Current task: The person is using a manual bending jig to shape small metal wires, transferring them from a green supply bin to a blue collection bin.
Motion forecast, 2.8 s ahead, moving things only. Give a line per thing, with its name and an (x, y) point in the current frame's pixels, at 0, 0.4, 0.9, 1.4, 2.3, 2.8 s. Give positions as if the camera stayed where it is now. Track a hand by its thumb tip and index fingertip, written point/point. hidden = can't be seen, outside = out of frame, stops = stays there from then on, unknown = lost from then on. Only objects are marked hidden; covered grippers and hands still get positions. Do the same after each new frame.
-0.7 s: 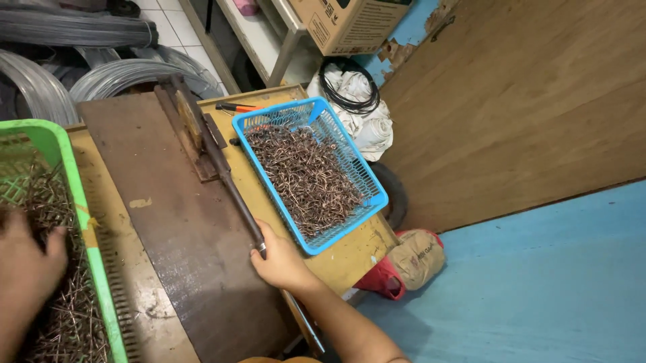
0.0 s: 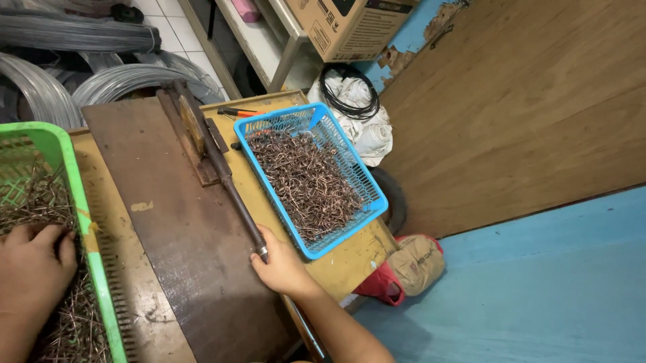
left hand: (68, 234)/(64, 222) (49, 228)/(55, 220) (39, 221)/(43, 223) unknown

